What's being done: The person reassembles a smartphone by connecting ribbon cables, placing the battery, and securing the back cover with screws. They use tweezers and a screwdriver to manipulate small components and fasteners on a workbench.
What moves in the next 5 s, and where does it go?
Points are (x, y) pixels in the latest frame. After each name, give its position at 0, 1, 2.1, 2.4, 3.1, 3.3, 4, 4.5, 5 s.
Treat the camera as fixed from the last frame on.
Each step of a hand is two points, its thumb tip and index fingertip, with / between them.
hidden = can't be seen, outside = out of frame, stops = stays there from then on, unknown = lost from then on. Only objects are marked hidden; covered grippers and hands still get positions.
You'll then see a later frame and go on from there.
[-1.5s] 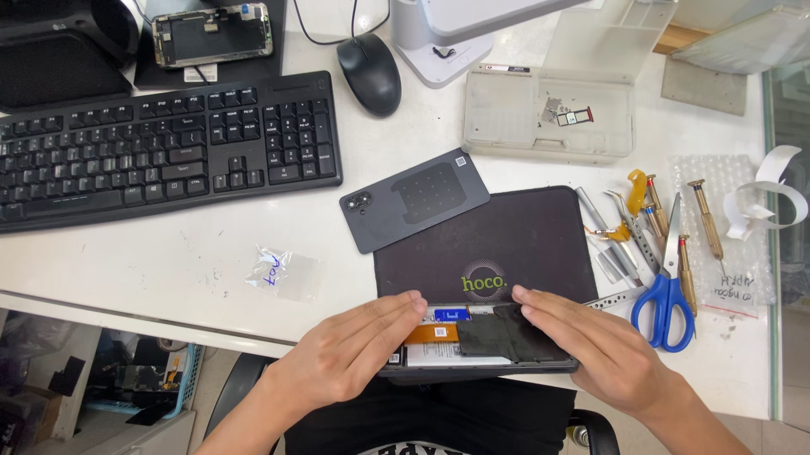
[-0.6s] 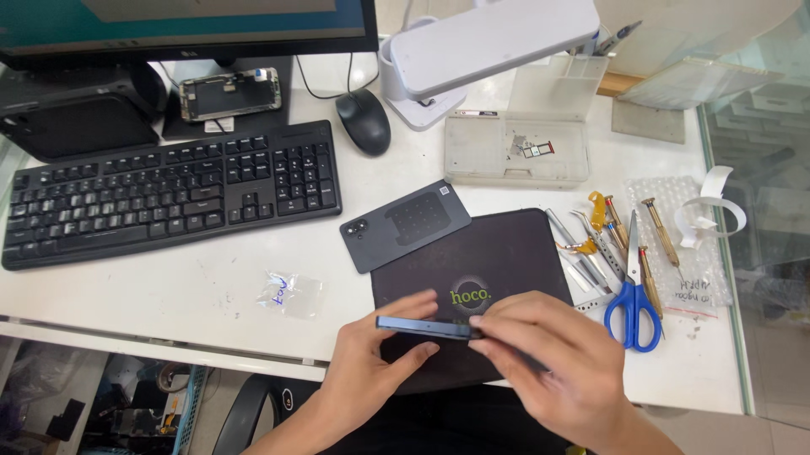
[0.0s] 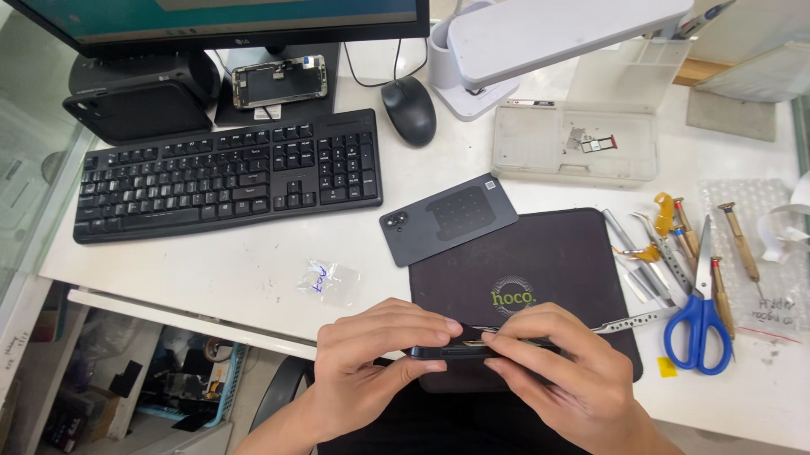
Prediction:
smartphone with exposed back: (478, 345) (475, 334) (483, 330) (497, 353) (524, 367) (467, 338) (486, 319) (499, 325) (501, 337)
left hand: (445, 368)/(447, 335) (439, 354)/(437, 339) (450, 367)/(434, 306) (443, 357)/(445, 330) (488, 378)/(491, 341) (458, 356)/(474, 326) (464, 339)/(462, 309) (437, 338)/(445, 311) (441, 379)/(447, 359)
right hand: (485, 361)/(488, 333) (491, 344)/(501, 328) (530, 336)/(533, 319) (557, 336)/(556, 323) (520, 348)/(519, 316) (543, 377)/(572, 318) (523, 328)/(525, 312) (566, 328)/(571, 317) (534, 356)/(528, 340)

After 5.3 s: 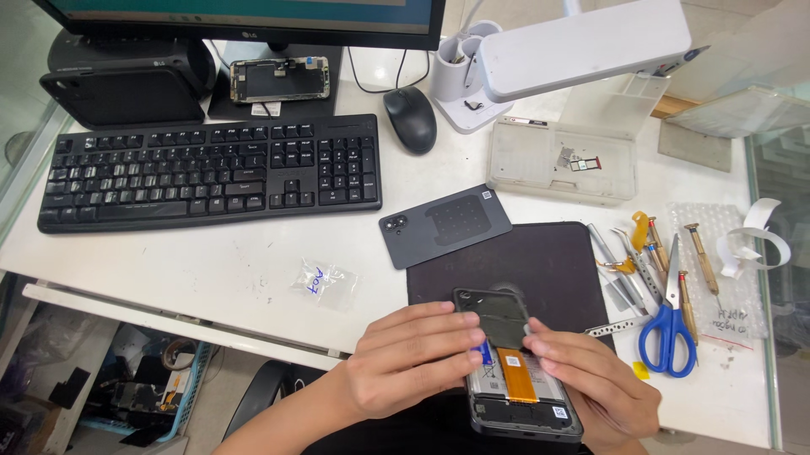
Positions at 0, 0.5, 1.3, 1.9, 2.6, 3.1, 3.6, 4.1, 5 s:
smartphone with exposed back: (511, 364) (472, 336) (491, 342) (494, 309) (507, 307) stops
brass precision screwdriver: (704, 263) (704, 263) (704, 263) (704, 263) (704, 263) (712, 262) (749, 184) (669, 134) (667, 150)
left hand: (475, 376)/(480, 354) (503, 367)/(508, 345) (457, 359)/(456, 340) (471, 346)/(473, 287) (483, 340)/(484, 272) (487, 338)/(489, 279) (498, 340)/(505, 289) (495, 339)/(501, 297) (494, 314)/(498, 289)
right hand: (539, 359)/(548, 346) (516, 368)/(519, 343) (529, 382)/(529, 368) (596, 356)/(603, 314) (724, 292)/(723, 279) (719, 275)/(723, 270) (734, 192)/(742, 186) (649, 135)/(700, 100) (651, 149)/(699, 106)

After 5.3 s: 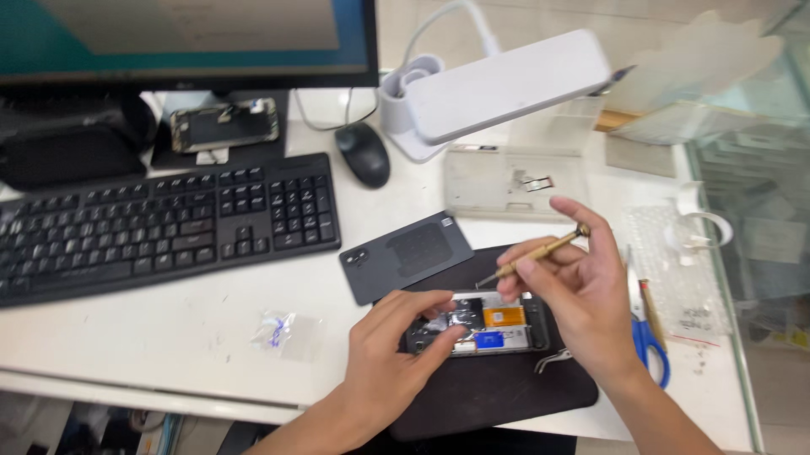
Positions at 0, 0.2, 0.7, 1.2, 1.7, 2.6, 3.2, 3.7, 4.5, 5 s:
brass precision screwdriver: (535, 254) (505, 279) (497, 288) (499, 298) (493, 324) (465, 351) hidden hidden hidden hidden
left hand: (457, 332)/(446, 302) (451, 331)/(440, 306) (441, 329)/(433, 321) (441, 328)/(432, 320) (437, 379)/(424, 306) (436, 378)/(426, 309) (433, 372)/(426, 310) (427, 378)/(424, 310) (430, 373)/(425, 310) (433, 372)/(425, 311)
right hand: (527, 262)/(549, 204) (499, 290)/(513, 226) (487, 298)/(503, 236) (484, 313)/(509, 246) (478, 333)/(500, 274) (458, 366)/(455, 319) (485, 394)/(461, 375) (497, 385)/(441, 367) (478, 388)/(448, 360) (455, 383)/(445, 350)

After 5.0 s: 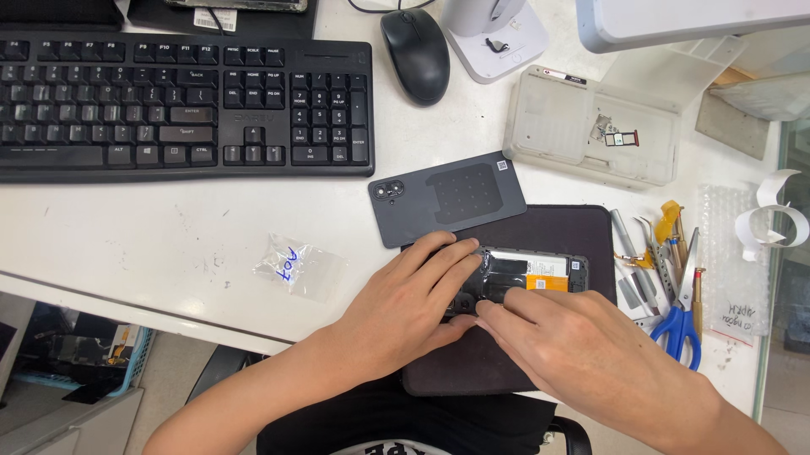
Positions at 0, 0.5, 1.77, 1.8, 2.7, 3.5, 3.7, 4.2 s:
smartphone with exposed back: (510, 284) (510, 284) (510, 284) (510, 284) (479, 346) (499, 312) (527, 290) (524, 286)
left hand: (468, 327)/(473, 260) (466, 328)/(474, 260) (462, 376)/(455, 292) (459, 382)/(452, 297) (415, 361)/(433, 299) (463, 333)/(448, 273) (498, 316)/(495, 277) (495, 306)/(497, 299)
right hand: (496, 345)/(488, 307) (486, 339)/(480, 298) (584, 236)/(568, 191) (585, 238)/(564, 193) (507, 373)/(487, 371) (554, 319)/(553, 311) (571, 293)/(578, 272) (573, 291)/(582, 271)

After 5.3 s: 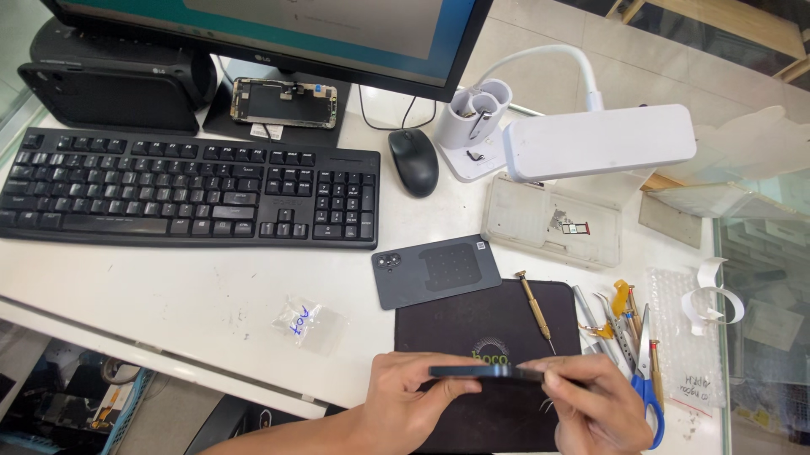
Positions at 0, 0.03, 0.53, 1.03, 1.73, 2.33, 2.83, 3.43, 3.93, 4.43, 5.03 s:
smartphone with exposed back: (496, 374) (495, 379) (490, 408) (497, 404) (509, 363) (500, 378) (503, 357) (496, 328) (503, 342) (504, 351) (514, 366)
left hand: (471, 383)/(476, 367) (471, 385)/(477, 367) (471, 394)/(481, 376) (473, 388)/(484, 376) (475, 369)/(481, 361) (469, 369)/(485, 355) (469, 365)/(470, 340) (464, 289)/(515, 289) (467, 275)/(544, 311) (477, 286)/(550, 327) (492, 331)/(534, 353)
right hand: (543, 379)/(545, 372) (543, 382)/(544, 375) (541, 416)/(553, 397) (542, 408)/(551, 395) (549, 373)/(548, 358) (549, 390)/(541, 389) (548, 370)/(554, 345) (536, 328)/(520, 301) (558, 368)/(584, 323) (557, 339)/(555, 290) (557, 436)/(615, 331)

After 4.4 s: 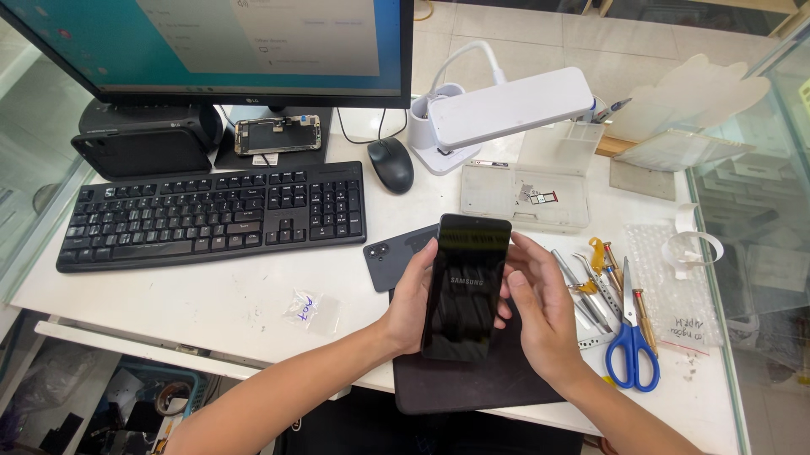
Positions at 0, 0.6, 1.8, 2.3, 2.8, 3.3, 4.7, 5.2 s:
smartphone with exposed back: (464, 288) (482, 307) (484, 378) (500, 336) (411, 325) (411, 337) (387, 327) (392, 358)
curved tweezers with perforated handle: (589, 343) (589, 343) (589, 343) (589, 343) (581, 337) (573, 331) (573, 303) (573, 303)
left hand: (434, 237)/(504, 265) (458, 279)/(503, 297) (449, 344)/(508, 351) (475, 340)/(489, 367) (385, 280)/(447, 299) (374, 287)/(446, 298) (382, 339)/(383, 309) (386, 364)/(376, 342)
right hand: (514, 277)/(510, 238) (496, 333)/(536, 243) (550, 326)/(588, 218) (506, 331)/(553, 234) (521, 288)/(530, 271) (564, 346)/(553, 322) (454, 377)/(453, 345) (453, 393)/(462, 365)

